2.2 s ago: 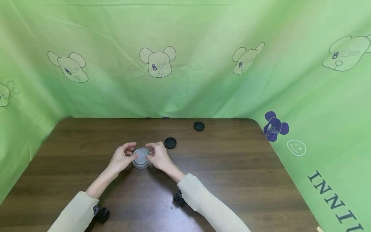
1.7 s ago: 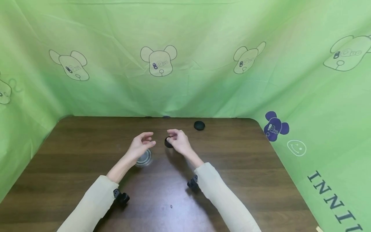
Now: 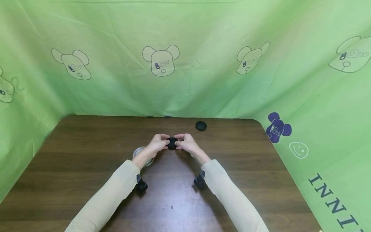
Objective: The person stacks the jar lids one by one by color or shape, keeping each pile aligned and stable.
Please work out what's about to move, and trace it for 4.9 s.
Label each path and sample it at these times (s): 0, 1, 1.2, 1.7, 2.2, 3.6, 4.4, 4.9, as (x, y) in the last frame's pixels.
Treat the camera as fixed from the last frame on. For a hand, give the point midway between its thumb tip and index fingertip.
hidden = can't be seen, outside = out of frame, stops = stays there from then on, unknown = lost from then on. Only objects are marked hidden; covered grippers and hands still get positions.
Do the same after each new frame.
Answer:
black jar lid: (172, 143) (173, 142) (174, 142) (183, 144) (194, 148) (210, 153) stops
left hand: (179, 139) (181, 142) (182, 143) (191, 145) (202, 149) (219, 154) (216, 153) (212, 148)
right hand: (184, 140) (184, 142) (186, 142) (195, 144) (205, 148) (222, 153) (222, 152) (223, 149)

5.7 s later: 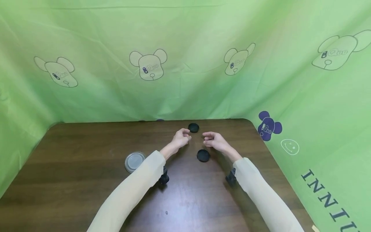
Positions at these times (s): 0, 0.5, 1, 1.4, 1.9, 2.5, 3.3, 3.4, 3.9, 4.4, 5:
black jar lid: (194, 128) (194, 128) (194, 128) (193, 128) (193, 129) (193, 131) (195, 132) (196, 134) (201, 144) (202, 150) (204, 153)
left hand: (200, 134) (197, 128) (196, 125) (198, 125) (197, 126) (200, 130) (203, 132) (204, 133) (209, 143) (210, 149) (212, 153)
right hand: (213, 138) (212, 131) (211, 127) (208, 126) (207, 127) (205, 130) (208, 132) (209, 133) (214, 143) (215, 148) (217, 153)

